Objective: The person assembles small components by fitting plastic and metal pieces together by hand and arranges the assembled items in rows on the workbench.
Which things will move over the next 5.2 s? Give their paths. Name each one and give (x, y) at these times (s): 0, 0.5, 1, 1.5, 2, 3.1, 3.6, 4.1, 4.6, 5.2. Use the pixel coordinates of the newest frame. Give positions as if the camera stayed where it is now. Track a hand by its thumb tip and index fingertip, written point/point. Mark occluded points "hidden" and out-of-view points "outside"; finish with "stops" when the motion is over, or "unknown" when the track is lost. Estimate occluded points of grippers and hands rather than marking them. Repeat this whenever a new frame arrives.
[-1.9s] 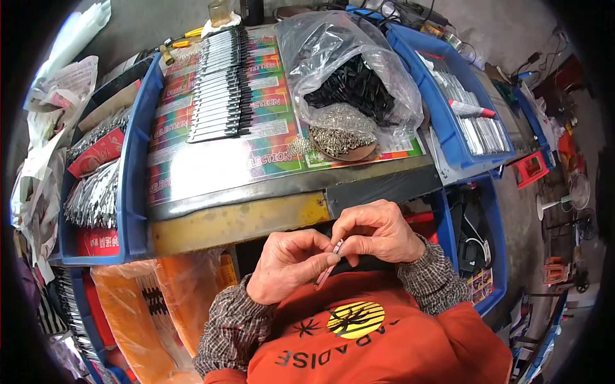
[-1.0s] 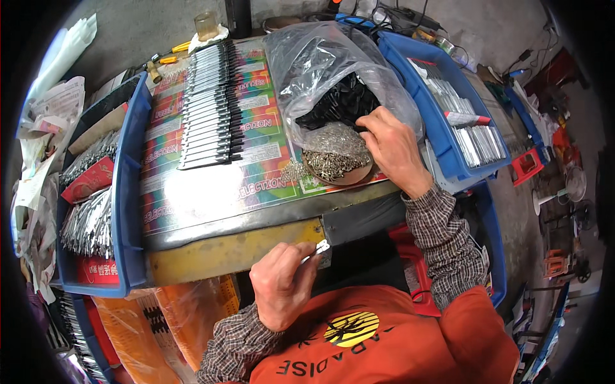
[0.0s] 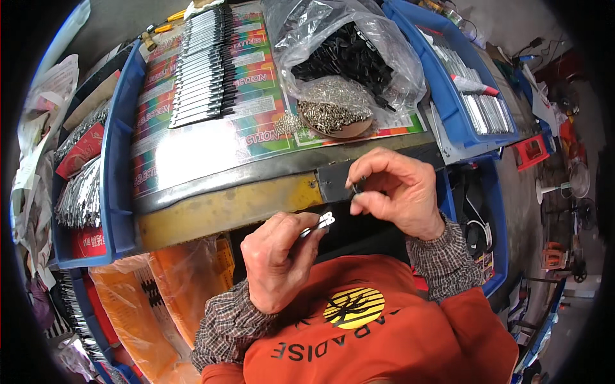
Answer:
pair of silver metal compass legs: (311, 228) (316, 238) (321, 244) (325, 252) (325, 256) (319, 260) hidden hidden hidden hidden
black plastic compass head: (357, 187) (343, 215) (335, 229) (338, 241) (336, 247) (331, 252) (330, 251) (330, 253) (329, 248) (327, 236)
left hand: (314, 230)/(313, 221) (322, 239)/(322, 230) (320, 246)/(322, 235) (324, 257)/(326, 245) (323, 260)/(325, 250) (323, 261)/(322, 252) (320, 260)/(318, 252) (319, 260)/(318, 251) (317, 257)/(315, 248) (314, 245)/(313, 235)
right hand: (357, 199)/(353, 179) (347, 219)/(339, 199) (340, 227)/(331, 216) (344, 241)/(336, 231) (345, 248)/(338, 237) (335, 254)/(328, 245) (334, 253)/(329, 245) (332, 254)/(327, 249) (330, 250)/(326, 242) (335, 237)/(334, 221)

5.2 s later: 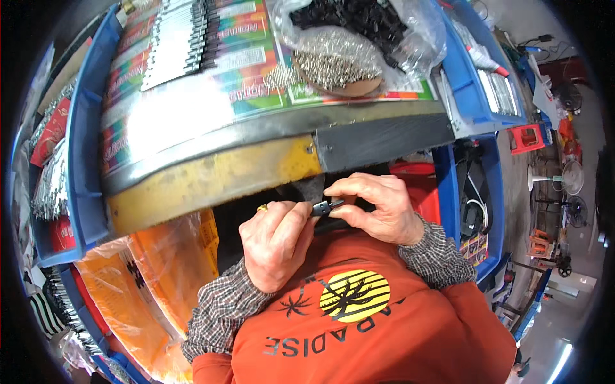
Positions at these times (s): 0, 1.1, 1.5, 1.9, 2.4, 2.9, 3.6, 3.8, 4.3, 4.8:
black plastic compass head: (324, 207) (295, 189) (295, 191) (297, 193) (301, 191) (307, 191) (311, 203) (310, 202) (306, 202) (310, 196)
tiny silver screw: hidden hidden hidden hidden (360, 90) (350, 133) (309, 199) (308, 199) hidden hidden
left hand: (308, 217)/(308, 207) (279, 203)/(277, 191) (280, 205)/(278, 190) (281, 205)/(281, 192) (286, 204)/(283, 193) (293, 207)/(288, 196) (302, 213)/(300, 200) (302, 213)/(300, 199) (296, 211)/(297, 199) (300, 205)/(303, 191)
right hand: (333, 210)/(333, 191) (352, 103)/(351, 83) (352, 101)/(354, 80) (354, 100)/(357, 88) (363, 94)/(366, 87) (353, 131)/(355, 124) (316, 201)/(321, 187) (323, 200)/(321, 190) (321, 207)/(315, 189) (317, 211)/(314, 185)

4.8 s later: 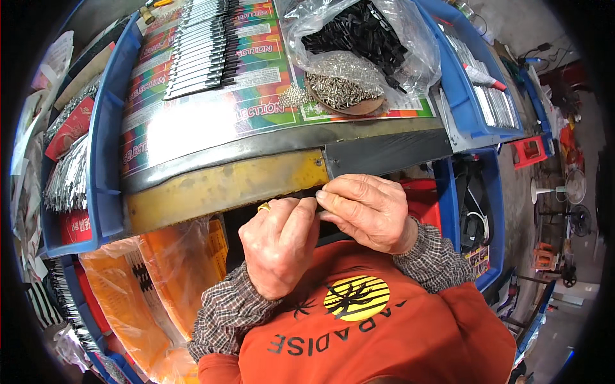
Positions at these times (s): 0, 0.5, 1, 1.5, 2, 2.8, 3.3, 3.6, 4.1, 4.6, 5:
black plastic compass head: (318, 205) (329, 208) (326, 209) (319, 200) (312, 190) (309, 195) (318, 203) stops
tiny silver fastener: hidden hidden hidden hidden hidden (351, 116) (328, 194) (324, 205) hidden hidden hidden
left hand: (308, 214)/(312, 200) (316, 218)/(320, 205) (313, 214)/(318, 200) (314, 211)/(319, 198) (294, 204)/(296, 191) (297, 210)/(296, 197) (306, 217)/(303, 204) (308, 220)/(306, 205) (306, 217)/(309, 203) (311, 213)/(314, 201) (311, 216)/(313, 203)
right hand: (324, 220)/(322, 195) (333, 203)/(332, 200) (327, 199)/(321, 208) (328, 193)/(324, 205) (360, 122)/(363, 103) (358, 119)/(361, 108) (334, 196)/(341, 187) (327, 207)/(334, 197) (329, 212)/(329, 202) (328, 211)/(333, 195) (322, 202)/(321, 196)

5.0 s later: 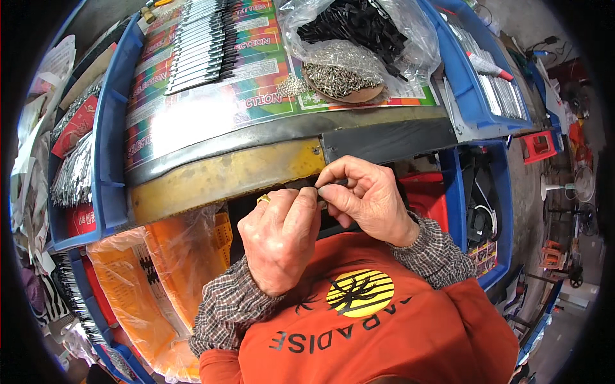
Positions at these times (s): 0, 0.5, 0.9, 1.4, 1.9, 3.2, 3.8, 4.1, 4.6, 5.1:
pair of silver metal compass legs: hidden hidden hidden hidden hidden (180, 59) hidden hidden hidden (200, 19)
black plastic compass head: (320, 194) (321, 192) (318, 195) (321, 196) (319, 198) (195, 52) (208, 22) (213, 21) (218, 15) (225, 8)
left hand: (310, 206)/(311, 192) (307, 207)/(309, 191) (308, 205)/(308, 191) (309, 208)/(310, 197) (310, 208)/(312, 196) (186, 62)/(185, 52) (202, 23)/(208, 16) (203, 24)/(208, 17) (204, 20)/(212, 14) (201, 82)/(204, 80)
right hand: (320, 191)/(320, 185) (331, 185)/(317, 184) (319, 192)/(313, 188) (330, 188)/(316, 187) (320, 190)/(316, 190) (342, 154)/(339, 145) (344, 172)/(343, 155) (342, 173)/(344, 155) (342, 173)/(343, 158) (352, 159)/(351, 149)

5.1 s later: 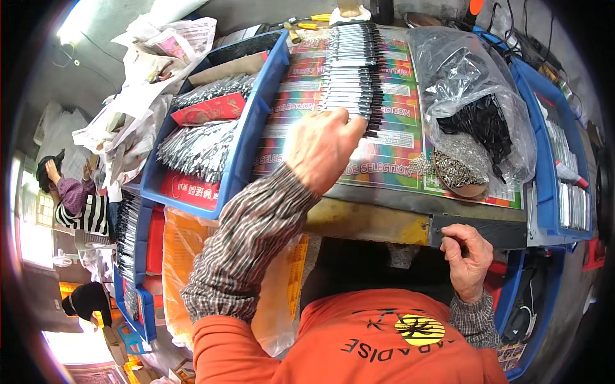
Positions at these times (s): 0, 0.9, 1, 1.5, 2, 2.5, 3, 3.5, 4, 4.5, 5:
silver metal compass leg: hidden hidden hidden hidden (202, 123) (191, 116) (247, 124) (314, 158) (376, 209) (416, 256) (421, 257)
silver metal compass leg: hidden hidden hidden hidden hidden hidden hidden (559, 185) (557, 206) (435, 264) (423, 264)
left hand: (348, 132)/(350, 130) (214, 125)/(220, 119) (216, 125)/(218, 122) (210, 131)/(207, 126) (190, 127)/(192, 117) (181, 125)/(185, 113) (237, 140)/(241, 127) (304, 179)/(309, 166) (371, 218)/(376, 206) (417, 257)/(419, 248) (418, 258)/(424, 252)

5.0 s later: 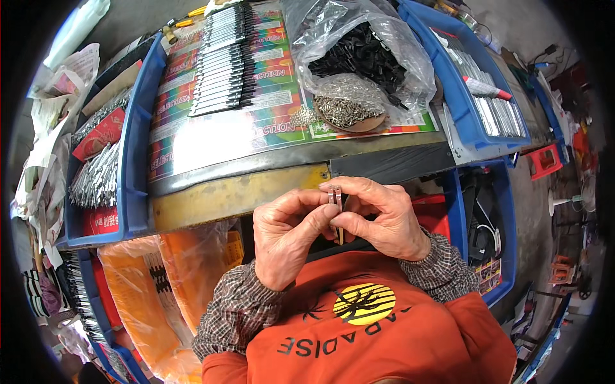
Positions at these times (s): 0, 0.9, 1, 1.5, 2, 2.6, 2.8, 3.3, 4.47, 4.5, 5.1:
silver metal compass leg: (332, 206) (334, 206) (334, 207) (335, 205) (334, 203) (336, 226) (344, 195) (319, 189) (312, 195) (312, 195) (327, 205)
silver metal compass leg: (339, 213) (341, 214) (341, 214) (341, 212) (340, 209) (340, 228) (347, 198) (321, 192) (314, 198) (313, 199) (329, 209)
black plastic compass head: hidden hidden hidden hidden hidden hidden hidden hidden (399, 77) (400, 77) (378, 163)
left hand: (330, 209)/(335, 200) (332, 212)/(338, 202) (331, 212)/(338, 203) (333, 209)/(340, 204) (333, 204)/(338, 202) (342, 224)/(342, 217) (340, 204)/(337, 193) (321, 194)/(318, 185) (312, 203)/(311, 192) (312, 203)/(311, 192) (327, 213)/(326, 203)
right hand: (335, 220)/(325, 184) (337, 221)/(327, 182) (336, 221)/(326, 182) (336, 221)/(324, 180) (336, 220)/(324, 177) (351, 212)/(344, 206) (350, 194)/(346, 182) (384, 121)/(384, 109) (398, 82)/(398, 72) (399, 80)/(400, 71) (380, 166)/(373, 153)

